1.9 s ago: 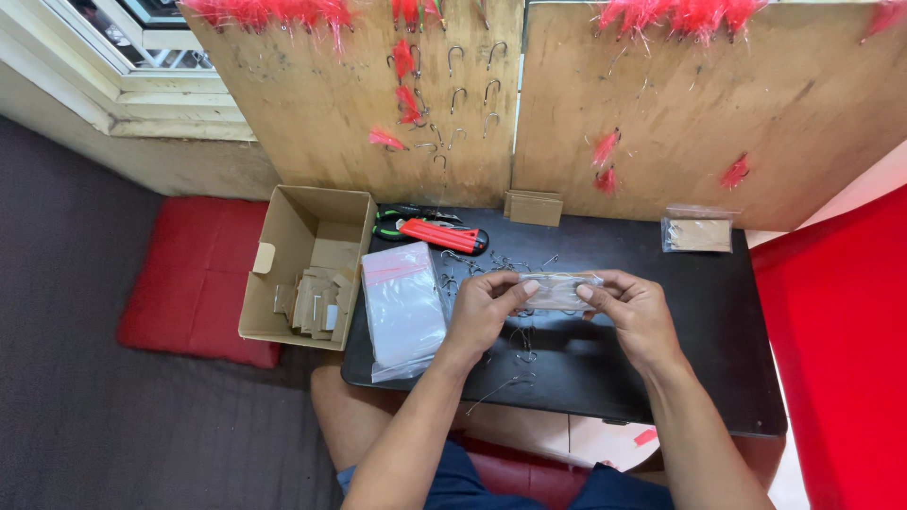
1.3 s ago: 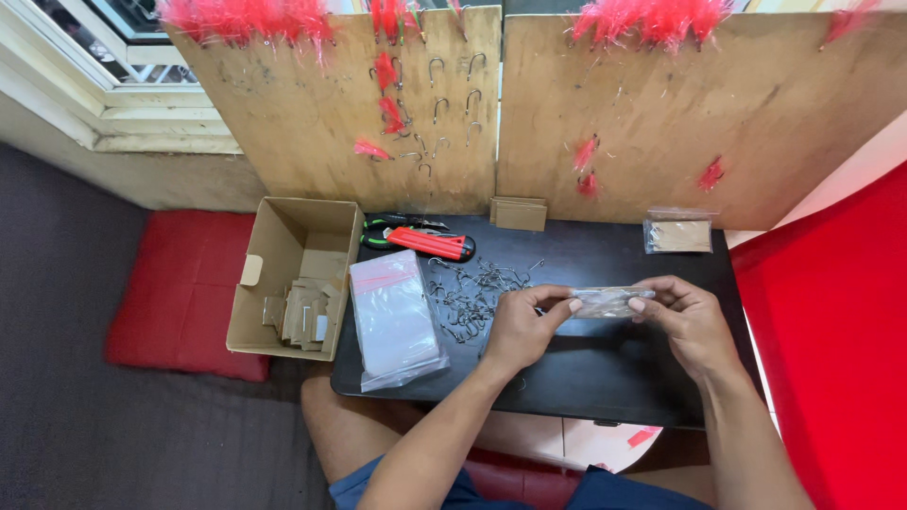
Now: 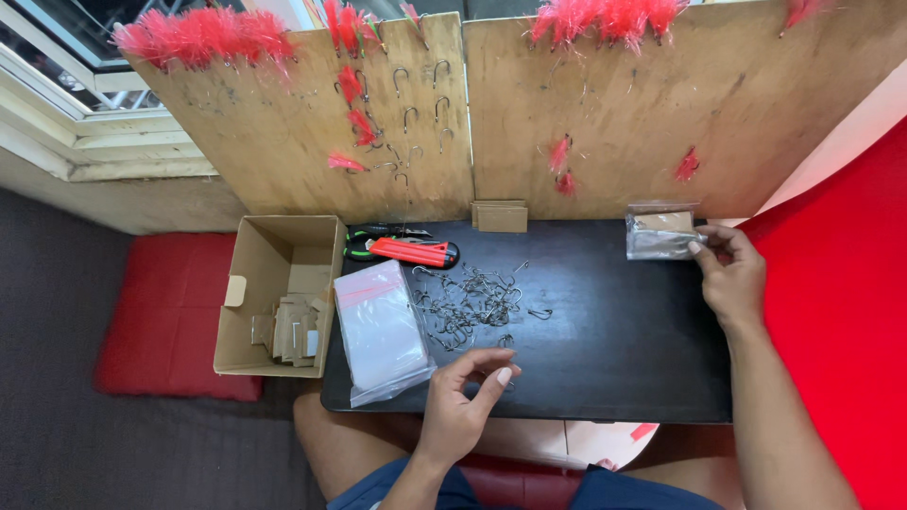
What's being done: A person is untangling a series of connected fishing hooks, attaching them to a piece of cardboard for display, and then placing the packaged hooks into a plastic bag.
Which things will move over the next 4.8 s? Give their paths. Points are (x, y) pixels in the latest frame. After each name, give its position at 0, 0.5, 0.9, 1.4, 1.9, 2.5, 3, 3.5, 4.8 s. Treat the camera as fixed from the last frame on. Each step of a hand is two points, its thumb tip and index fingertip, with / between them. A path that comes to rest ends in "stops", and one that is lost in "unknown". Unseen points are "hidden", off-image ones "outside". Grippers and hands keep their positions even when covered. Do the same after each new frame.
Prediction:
small clear bag of carded hooks: (663, 245) (657, 227) (659, 245) (659, 254) (661, 247) (657, 251) (656, 253) (664, 255) (664, 255)
tangle of connected fishing hooks: (471, 302) (471, 302) (471, 302) (471, 302) (471, 302) (471, 302) (471, 302) (471, 302) (510, 292)
left hand: (507, 370)/(515, 355) (502, 369)/(509, 356) (505, 370)/(512, 359) (502, 371)/(510, 360) (509, 371)/(517, 359) (486, 355)/(494, 342) (397, 322)/(392, 305) (410, 332)/(393, 294) (503, 262)/(504, 257)
right hand: (693, 243)/(701, 230) (692, 223)/(697, 208) (693, 242)/(697, 222) (634, 269)/(682, 240) (631, 253)/(670, 249) (627, 261)/(672, 252) (632, 257)/(671, 242) (580, 285)/(589, 269) (577, 260)/(576, 257)

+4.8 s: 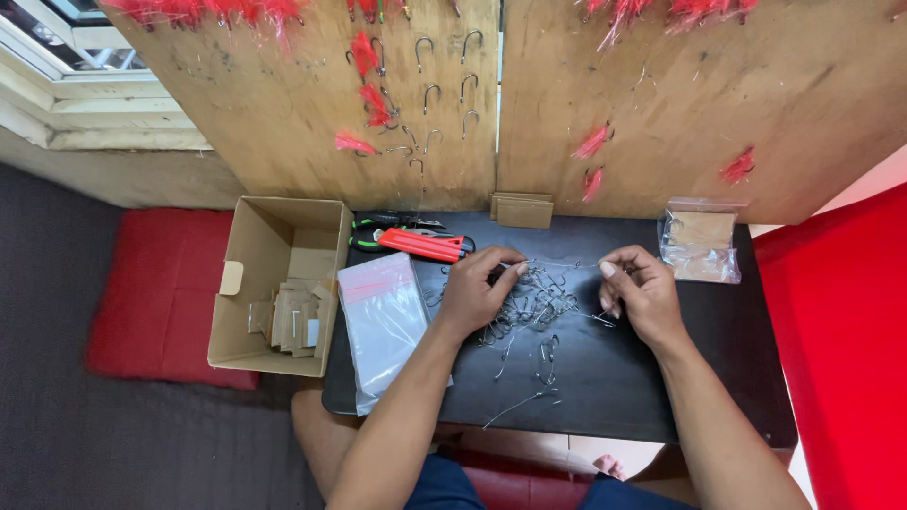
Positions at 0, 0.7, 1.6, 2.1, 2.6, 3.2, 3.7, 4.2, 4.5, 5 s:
tangle of connected fishing hooks: (533, 300) (536, 304) (538, 298) (527, 299) (508, 307) (514, 316) (508, 318) (509, 319) (509, 325) (520, 321)
left hand: (526, 266)/(527, 260) (530, 268)/(520, 271) (518, 255)/(518, 271) (505, 245)/(505, 235) (486, 313)/(494, 286) (485, 303)/(489, 272) (482, 309)/(491, 280) (494, 310)/(490, 277) stops
right hand: (606, 266)/(604, 262) (657, 260)/(639, 247) (631, 267)/(612, 268) (618, 254)/(620, 250) (525, 292)/(528, 290) (532, 292)/(537, 288) (521, 294)/(523, 289) (519, 298)/(519, 294) (510, 305)/(510, 304) (522, 285)/(521, 280)

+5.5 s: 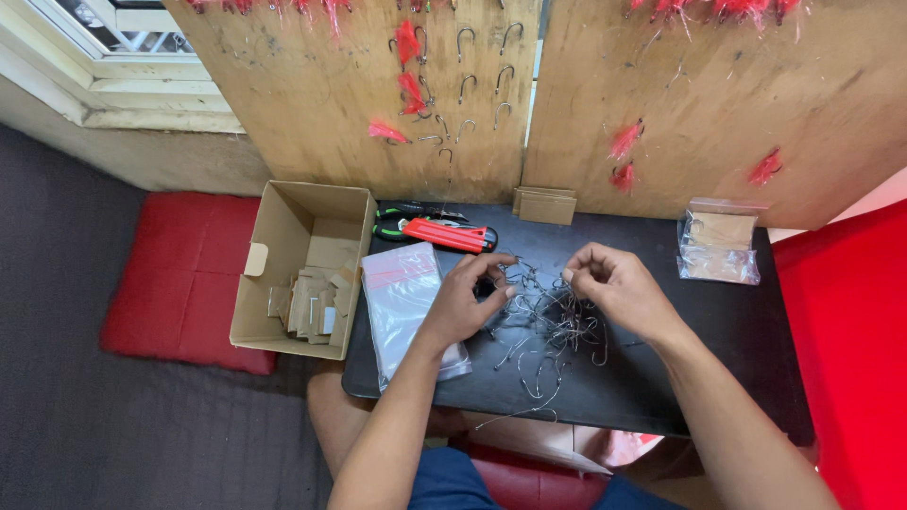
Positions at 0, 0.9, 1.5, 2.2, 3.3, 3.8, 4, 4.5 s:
tangle of connected fishing hooks: (553, 315) (523, 318) (542, 319) stops
left hand: (514, 293)/(514, 262) (507, 283)/(519, 269) (505, 275)/(511, 268) (495, 276)/(504, 255) (486, 271)/(492, 256) (486, 272)/(493, 258) (483, 271)/(490, 255) (475, 268)/(485, 255)
right hand: (569, 277)/(565, 276) (525, 311)/(522, 305) (560, 291)/(555, 289) (575, 294)/(573, 288) (547, 300)/(545, 296) (512, 263)/(512, 258) (519, 259)/(515, 256) (533, 233)/(531, 235)

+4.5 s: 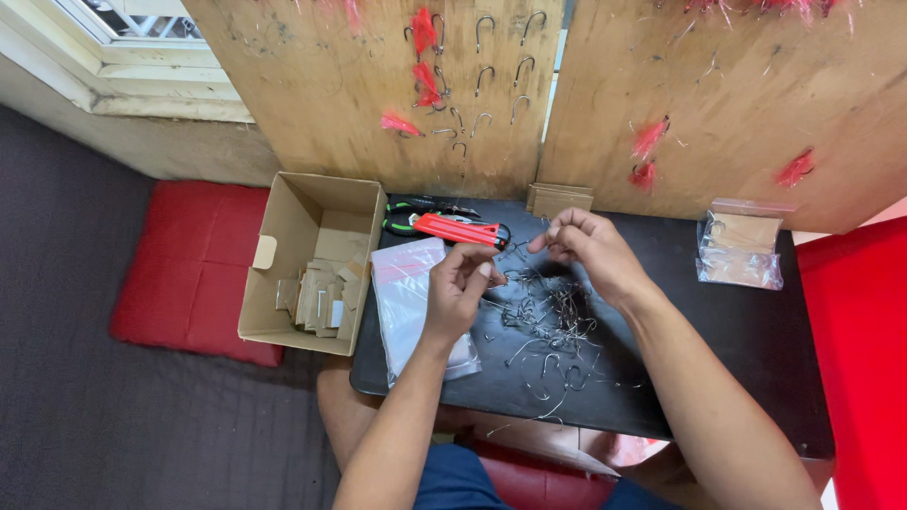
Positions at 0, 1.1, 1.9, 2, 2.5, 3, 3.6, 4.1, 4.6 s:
tangle of connected fishing hooks: (554, 319) (547, 311) (549, 310) (551, 310) (552, 308) (552, 311) (533, 311) (551, 308) (565, 310)
left hand: (488, 267)/(498, 254) (494, 253)/(496, 247) (484, 256)/(483, 247) (484, 257)/(477, 253) (506, 270)/(519, 262) (516, 272)/(525, 265) (511, 269)/(516, 251) (495, 263)/(510, 248) (506, 269)/(517, 259)
right hand: (549, 231)/(547, 234) (519, 257)/(510, 248) (538, 224)/(532, 211) (543, 226)/(536, 210) (543, 222)/(536, 196) (516, 235)/(517, 224) (542, 327)/(545, 306) (583, 295)/(576, 289) (599, 286)/(589, 281)

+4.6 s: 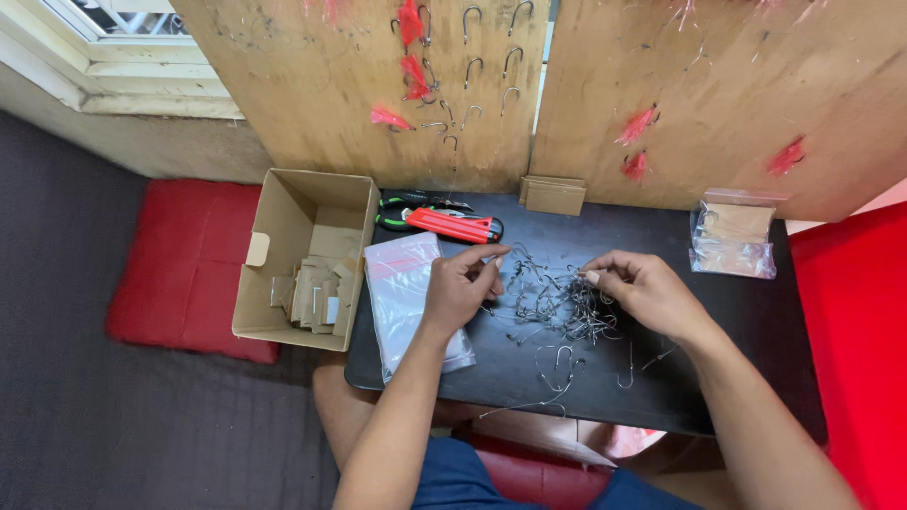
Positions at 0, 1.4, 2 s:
right hand: (592, 278)/(582, 274) (613, 270)/(603, 270) (611, 281)/(602, 275)

